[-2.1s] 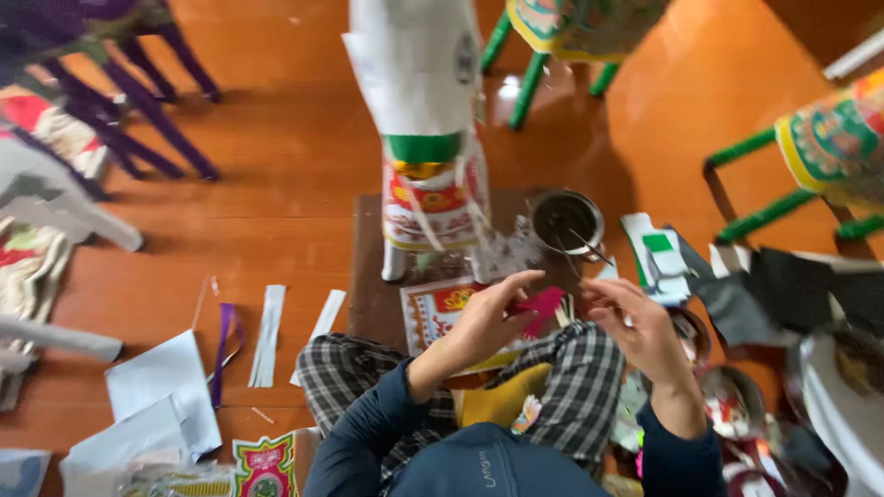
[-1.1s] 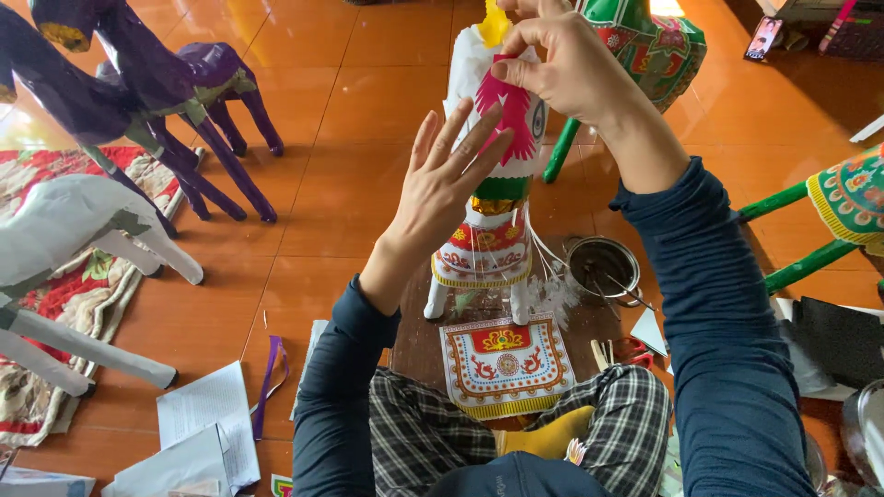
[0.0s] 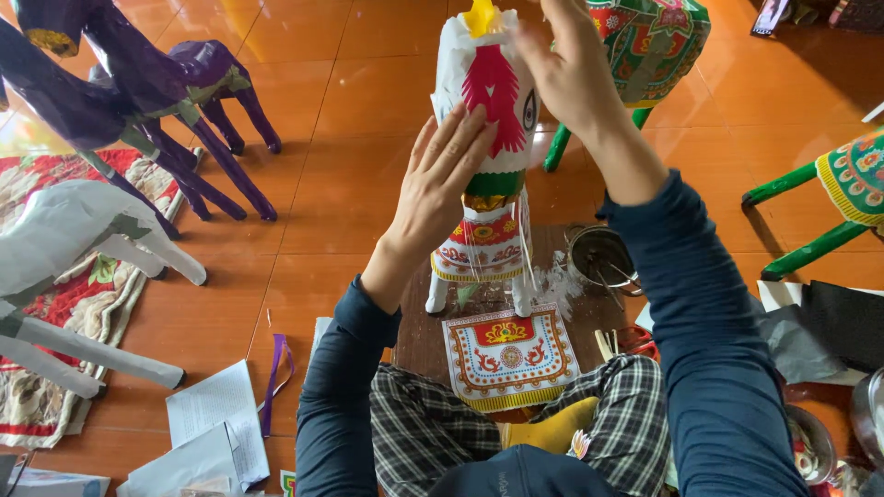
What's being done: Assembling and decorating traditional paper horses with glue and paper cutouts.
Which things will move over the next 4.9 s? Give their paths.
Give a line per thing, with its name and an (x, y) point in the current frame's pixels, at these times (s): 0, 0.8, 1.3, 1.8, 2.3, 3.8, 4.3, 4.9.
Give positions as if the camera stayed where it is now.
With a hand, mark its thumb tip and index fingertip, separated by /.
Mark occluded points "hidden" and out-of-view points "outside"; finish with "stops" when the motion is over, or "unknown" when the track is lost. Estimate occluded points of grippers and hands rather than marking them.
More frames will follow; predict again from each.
white and blue pen-like tool: hidden hidden hidden hidden hidden hidden (616, 427) (648, 415)
left hand: (476, 166)/(494, 125) (424, 162)/(456, 128) (453, 164)/(457, 141) (409, 166)/(430, 122) (413, 159)/(446, 129) unknown
right hand: (513, 25)/outside (552, 132)/(521, 107) (534, 112)/(517, 102) (543, 140)/(518, 120) (541, 138)/(518, 115) (692, 433)/(686, 418) (607, 458)/(597, 446) (628, 421)/(623, 421)

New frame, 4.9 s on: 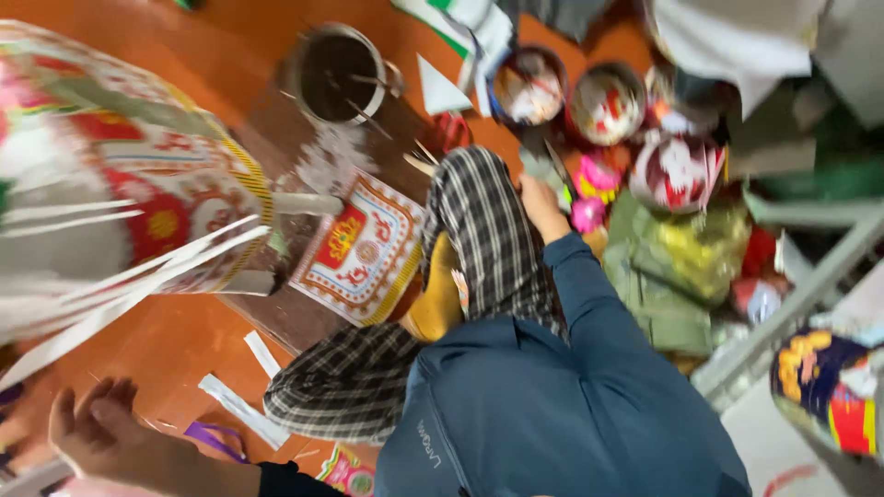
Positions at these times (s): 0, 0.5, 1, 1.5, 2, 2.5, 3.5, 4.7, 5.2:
white decorated paper horse: (117, 186) (117, 186) (114, 205) (90, 218) (92, 237) (120, 258) (158, 266) (109, 252) (100, 238)
white and blue pen-like tool: (530, 166) (541, 137) (375, 97) (213, 210) (138, 219) hidden outside hidden (333, 156)
left hand: (96, 404)/(59, 396) (82, 413)/(8, 390) (27, 327)/outside outside (13, 327)/outside (140, 380)/outside (169, 364)/(17, 373) (97, 347)/outside (23, 343)/outside
right hand: (521, 185)/(518, 188) (531, 149)/(539, 143) (360, 84)/(365, 93) (205, 216)/(194, 214) (136, 232)/(136, 223) unknown

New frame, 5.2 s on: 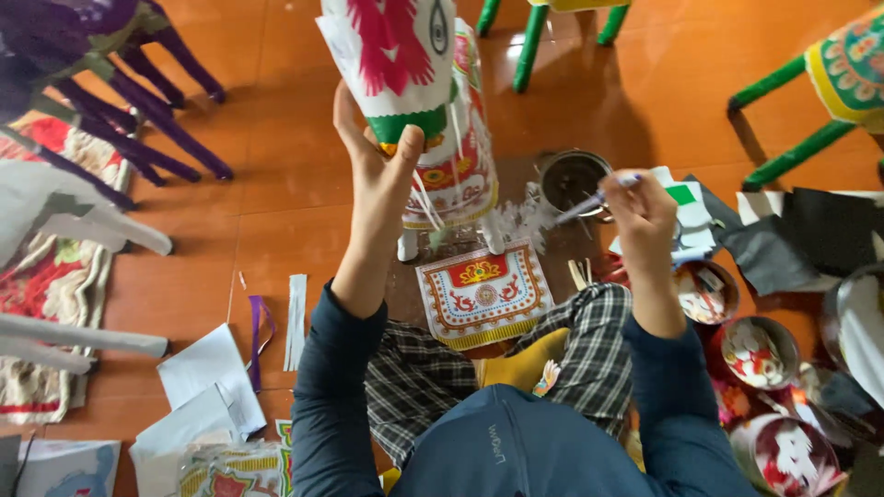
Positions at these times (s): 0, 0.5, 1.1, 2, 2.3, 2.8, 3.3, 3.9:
white and blue pen-like tool: (597, 199) (662, 261) (630, 360) hidden hidden hidden hidden hidden
small round paper cutout: hidden hidden hidden hidden hidden (529, 311) (528, 316) (561, 193)
left hand: (416, 134)/(348, 80) (424, 183)/(358, 115) (473, 309)/(473, 296) (554, 361)/(553, 358) (548, 360)/(556, 358) (525, 311)/(524, 305) (509, 317)/(509, 312) (419, 306)/(421, 303)
right hand: (606, 187)/(606, 185) (661, 259)/(656, 248) (624, 358)/(625, 353) (750, 335)/(764, 325) (773, 321)/(768, 329) (541, 311)/(539, 309) (533, 318)/(530, 310) (566, 193)/(562, 186)

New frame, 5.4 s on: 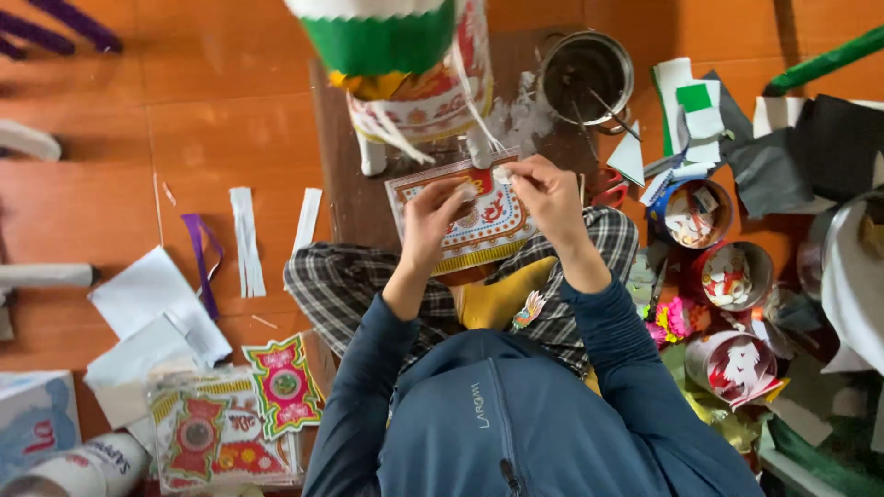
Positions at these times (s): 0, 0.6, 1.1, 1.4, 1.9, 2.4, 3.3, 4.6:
small round paper cutout: (500, 174) (475, 191) (474, 188) (468, 205) (514, 160) outside outside hidden
small round paper cutout: (468, 191) hidden hidden hidden (290, 124) outside outside hidden
left hand: (464, 195)/(459, 180) (469, 192)/(468, 179) (464, 194)/(466, 182) (455, 206)/(455, 194) (292, 136)/(280, 117) (285, 11)/outside (320, 26)/outside (345, 188)/(329, 180)
right hand: (514, 178)/(503, 166) (488, 204)/(476, 198) (481, 205)/(471, 189) (482, 211)/(470, 206) (532, 148)/(525, 149) outside outside (578, 166)/(579, 170)

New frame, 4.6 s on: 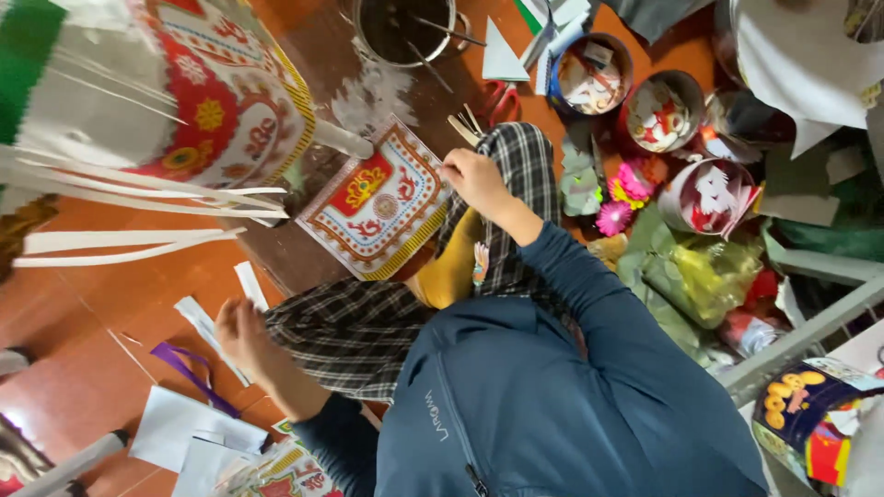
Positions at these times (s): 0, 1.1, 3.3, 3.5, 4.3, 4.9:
left hand: (243, 301)/(227, 301) outside unknown
right hand: (441, 170)/(443, 173) (423, 117)/(429, 124) (421, 109)/(426, 109) (420, 109)/(424, 109) (422, 99)/(426, 100) (413, 99)/(416, 98)

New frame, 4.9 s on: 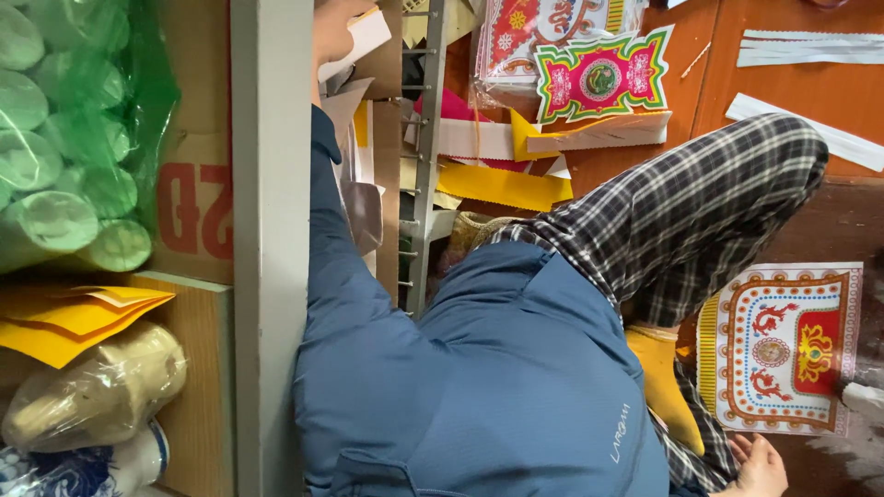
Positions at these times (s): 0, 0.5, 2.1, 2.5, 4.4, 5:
bunch of yellow and white paper pieces: (354, 44) (358, 60) (372, 52) (387, 51) (706, 277) (701, 260)
left hand: (370, 53)/(381, 9) (384, 67)/(384, 12) (401, 62)/outside (380, 104)/(384, 3) (758, 244)/(742, 219) (688, 246)/(717, 235)
right hand: (764, 431)/(760, 431) (763, 434)/(758, 433) (755, 436)/(750, 435) (754, 434)/(748, 432) (703, 276)/(717, 277) (695, 285)/(708, 294)

